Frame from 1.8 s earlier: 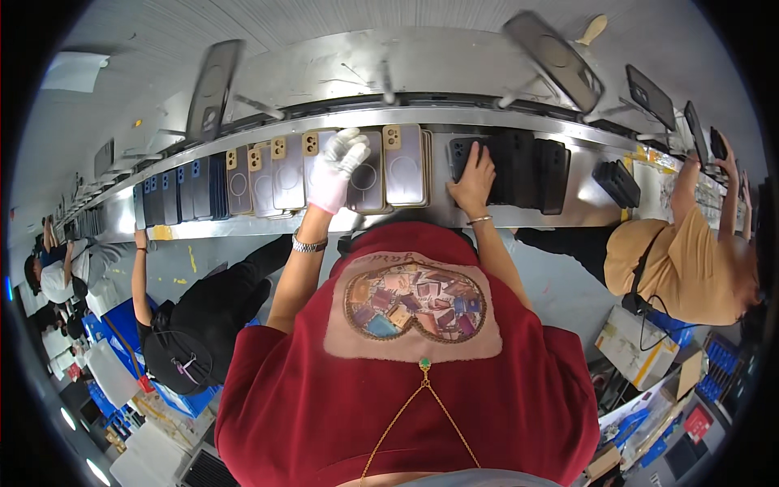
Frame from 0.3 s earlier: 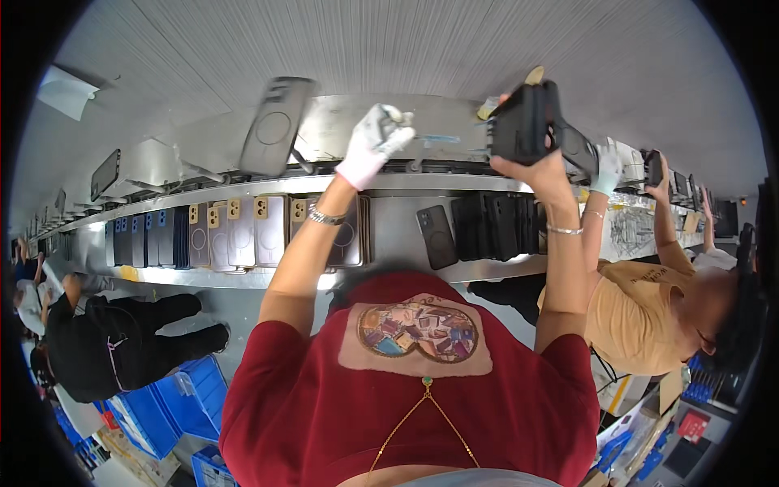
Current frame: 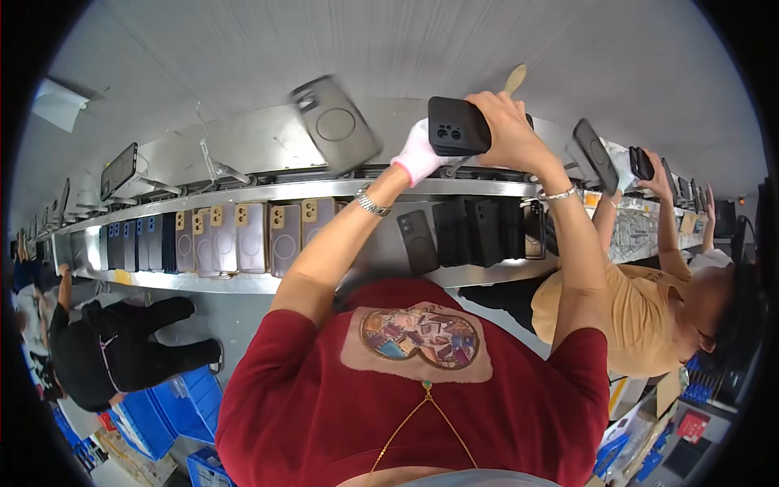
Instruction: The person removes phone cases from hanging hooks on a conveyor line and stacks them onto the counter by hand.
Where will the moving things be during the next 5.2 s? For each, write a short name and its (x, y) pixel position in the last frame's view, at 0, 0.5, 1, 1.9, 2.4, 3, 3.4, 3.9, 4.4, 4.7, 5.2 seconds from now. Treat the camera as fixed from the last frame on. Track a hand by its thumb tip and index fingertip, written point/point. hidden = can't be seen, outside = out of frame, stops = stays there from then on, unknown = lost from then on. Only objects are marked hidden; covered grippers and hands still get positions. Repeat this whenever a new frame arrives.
stack of black phone cases: (469, 127) (571, 126) (129, 169) (383, 127) (460, 97) (62, 160) (181, 95) (334, 129) (351, 120) (351, 120) hidden
translucent black phone case: (417, 241) (417, 241) (417, 241) (417, 241) (417, 241) (417, 241) (417, 241) (417, 241) (419, 239) (419, 238) (353, 202)
left hand: (466, 154)/(458, 129) (363, 205)/(365, 192) (172, 150)/(173, 144) (407, 155)/(394, 125) (246, 193)/(243, 182) (183, 180)/(166, 173) (216, 138)/(220, 127) (375, 148)/(367, 123) (360, 469)/(381, 450) outside (165, 172)/(154, 177)
right hand: (482, 155)/(468, 100) (561, 149)/(573, 101) (229, 163)/(231, 83) (419, 163)/(407, 100) (469, 113)/(492, 56) (175, 132)/(199, 42) (292, 129)/(288, 52) (375, 170)/(364, 102) (408, 237)/(431, 212) (409, 253)/(432, 224) (347, 254)/(337, 172)

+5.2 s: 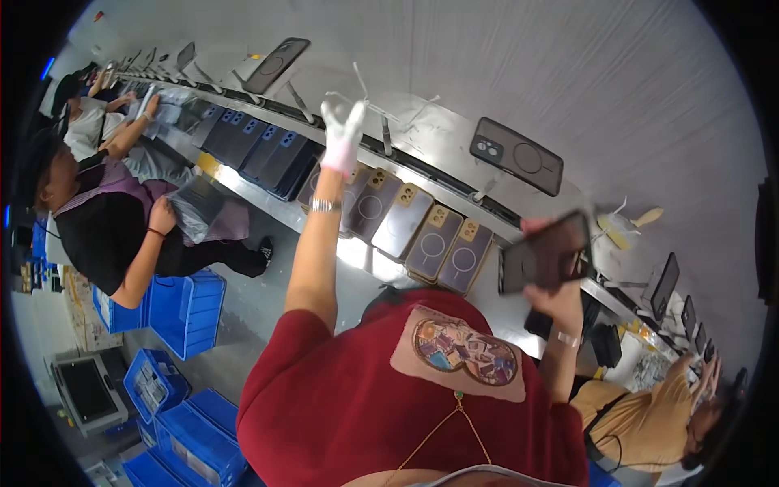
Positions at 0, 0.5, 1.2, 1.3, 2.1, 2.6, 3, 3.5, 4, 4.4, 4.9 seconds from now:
translucent black phone case: (545, 253) (579, 189) (593, 222) (614, 242) hidden hidden hidden hidden hidden hidden hidden
stack of black phone cases: hidden hidden (548, 297) (548, 297) (539, 303) (598, 195) (621, 236) (610, 237) (627, 221) (516, 117) (561, 164)
left hand: (354, 107)/(329, 103) (469, 147)/(469, 140) (539, 242)/(541, 220) (540, 275)/(553, 256) (424, 215)/(417, 194) (453, 137)/(453, 120) (529, 203)/(524, 187) (583, 258)/(585, 227) (386, 159)/(360, 146) (359, 114)/(351, 103) (486, 160)/(476, 155)
right hand: (521, 287)/(546, 225) (552, 209)/(581, 162) (583, 257)/(618, 238) (580, 295)/(605, 290) (534, 320)/(561, 299) (565, 210)/(588, 166) (584, 252)/(613, 214) (602, 269)/(622, 232) (619, 250)/(625, 189) (494, 135)/(511, 87) (525, 205)/(555, 144)

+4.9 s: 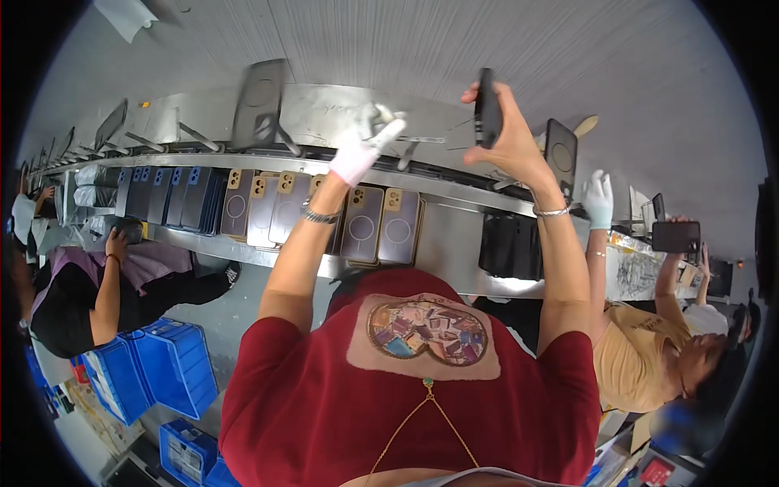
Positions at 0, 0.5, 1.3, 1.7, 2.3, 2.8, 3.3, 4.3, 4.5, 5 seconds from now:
stack of black phone cases: (487, 108) (522, 150) hidden hidden hidden hidden hidden hidden hidden hidden
translucent black phone case: hidden (499, 237) (489, 241) (483, 250) (518, 141) (524, 159) (514, 155) hidden hidden hidden
stack of black phone cases: hidden hidden hidden hidden (507, 244) (507, 244) (497, 239) (538, 144) (550, 140) (555, 164)
left hand: (404, 126)/(392, 124) (479, 169)/(468, 139) (350, 204)/(346, 190) (312, 142)/(251, 137) (413, 126)/(414, 110) (520, 167)/(520, 149) (438, 220)/(438, 204) (366, 126)/(354, 107) (422, 120)/(423, 109) (539, 179)/(536, 160)
right hand: (458, 164)/(474, 89) (507, 176)/(533, 133) (496, 239)/(503, 230) (490, 244)/(490, 231) (510, 166)/(519, 113) (521, 185)/(531, 140) (482, 242)/(517, 223) (497, 177)/(517, 120) (517, 167)/(531, 119) (555, 188)/(556, 143)

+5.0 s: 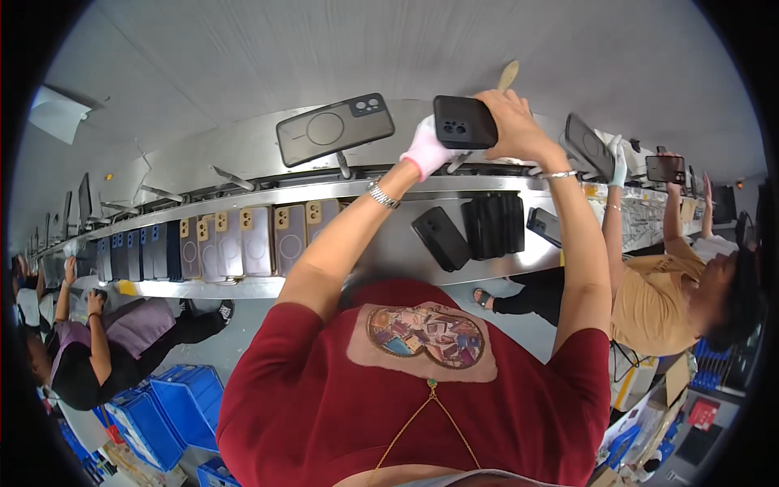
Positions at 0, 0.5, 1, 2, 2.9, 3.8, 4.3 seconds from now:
stack of black phone cases: (469, 123) (533, 123) (403, 87) (539, 86) (236, 88) (387, 122) (353, 119)
left hand: (471, 145)/(463, 126) (323, 207)/(309, 193) (287, 134)/(285, 121) (304, 208)/(302, 197) (142, 177)/(145, 175) (358, 149)/(353, 123) (291, 223)/(290, 211)
right hand: (488, 151)/(474, 99) (531, 159)/(522, 97) (380, 137)/(376, 69) (519, 109)/(522, 72) (176, 163)/(173, 91) (367, 165)/(363, 99) (438, 255)/(463, 228)

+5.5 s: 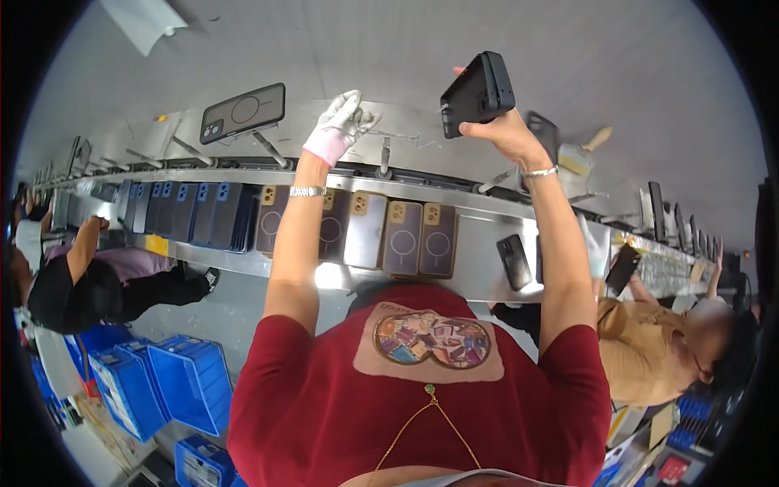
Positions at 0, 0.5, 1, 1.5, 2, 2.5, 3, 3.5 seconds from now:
stack of black phone cases: (477, 95) (493, 130) (561, 142) (486, 117) (536, 151) (546, 165) (561, 170) (334, 87)
left hand: (355, 98)/(356, 95) (469, 159)/(458, 137) (455, 226)/(459, 204) (338, 134)/(296, 128) (430, 150)/(425, 143) (540, 190)/(535, 164) (333, 209)/(327, 193) (257, 125)/(256, 112)
right hand: (465, 127)/(469, 72) (497, 162)/(500, 106) (553, 170)/(571, 128) (470, 158)/(478, 90) (513, 183)/(525, 124) (547, 198)/(550, 148) (557, 173)/(568, 117) (334, 111)/(347, 51)

